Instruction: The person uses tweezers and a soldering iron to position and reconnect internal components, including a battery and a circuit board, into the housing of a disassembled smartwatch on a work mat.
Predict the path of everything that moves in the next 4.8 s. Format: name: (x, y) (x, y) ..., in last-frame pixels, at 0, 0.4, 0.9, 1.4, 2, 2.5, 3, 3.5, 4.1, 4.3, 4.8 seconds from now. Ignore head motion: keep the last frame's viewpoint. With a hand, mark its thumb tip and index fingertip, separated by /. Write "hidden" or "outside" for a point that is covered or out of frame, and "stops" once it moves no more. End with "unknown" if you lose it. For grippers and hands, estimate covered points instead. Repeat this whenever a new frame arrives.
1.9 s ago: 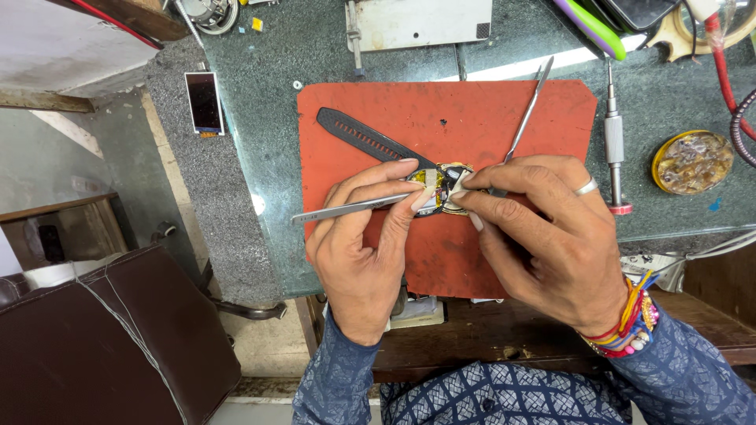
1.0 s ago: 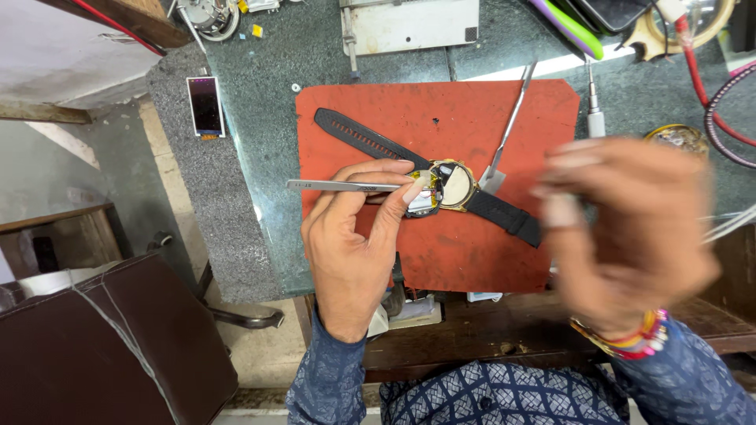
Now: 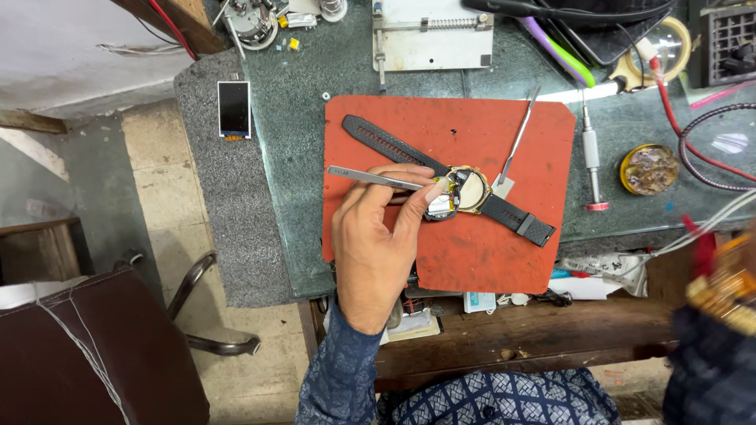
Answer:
black soldering iron: hidden (560, 268) (540, 266) (538, 265) (541, 264) (539, 272) (532, 271) (528, 268) (640, 260) (710, 254) (727, 258)
right hand: (684, 179)/(709, 160) (509, 231)/(525, 218) (484, 223)/(504, 212) (480, 221)/(500, 207) (486, 226)/(510, 216) (484, 228)/(511, 222) (478, 228)/(502, 221) (476, 226)/(495, 214) (597, 217)/(622, 205) (662, 216)/(679, 216) (676, 206)/(688, 213)

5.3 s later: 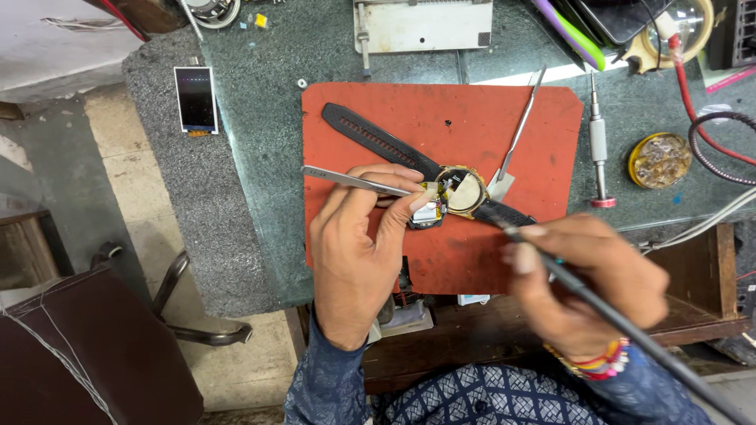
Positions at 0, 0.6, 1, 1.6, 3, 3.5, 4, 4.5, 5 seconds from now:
metal tweezers: (363, 183) (364, 186) (365, 187) (364, 188) (366, 191) (367, 191) (365, 190) (367, 191) (322, 202)
black soldering iron: (571, 280) (521, 287) (518, 286) (520, 288) (525, 281) (522, 282) (525, 282) (544, 284) hidden
left hand: (419, 195)/(411, 187) (420, 195)/(410, 188) (417, 197)/(411, 188) (418, 197)/(411, 190) (418, 200)/(410, 191) (417, 200)/(408, 190) (416, 199)/(408, 190) (420, 198)/(411, 190) (388, 197)/(386, 195)
right hand: (533, 238)/(552, 233) (464, 238)/(481, 226) (463, 237)/(477, 225) (463, 237)/(481, 226) (468, 230)/(487, 221) (467, 231)/(486, 222) (471, 232)/(490, 224) (505, 237)/(526, 229) outside

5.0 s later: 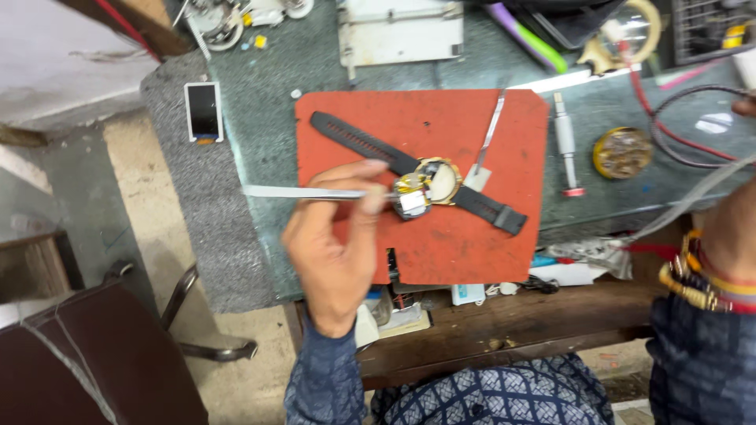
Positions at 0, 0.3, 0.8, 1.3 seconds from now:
metal tweezers: (317, 194) (273, 218) (328, 214) hidden
round watch module with battery and circuit board: (410, 197) (410, 197) (410, 197) (427, 205)
left hand: (374, 188)/(372, 188) (303, 227)/(293, 266) (327, 219)/(310, 230) (380, 197)/(419, 157)
right hand: (744, 115)/(732, 104) outside (686, 135)/(688, 103) (430, 231)/(429, 190)

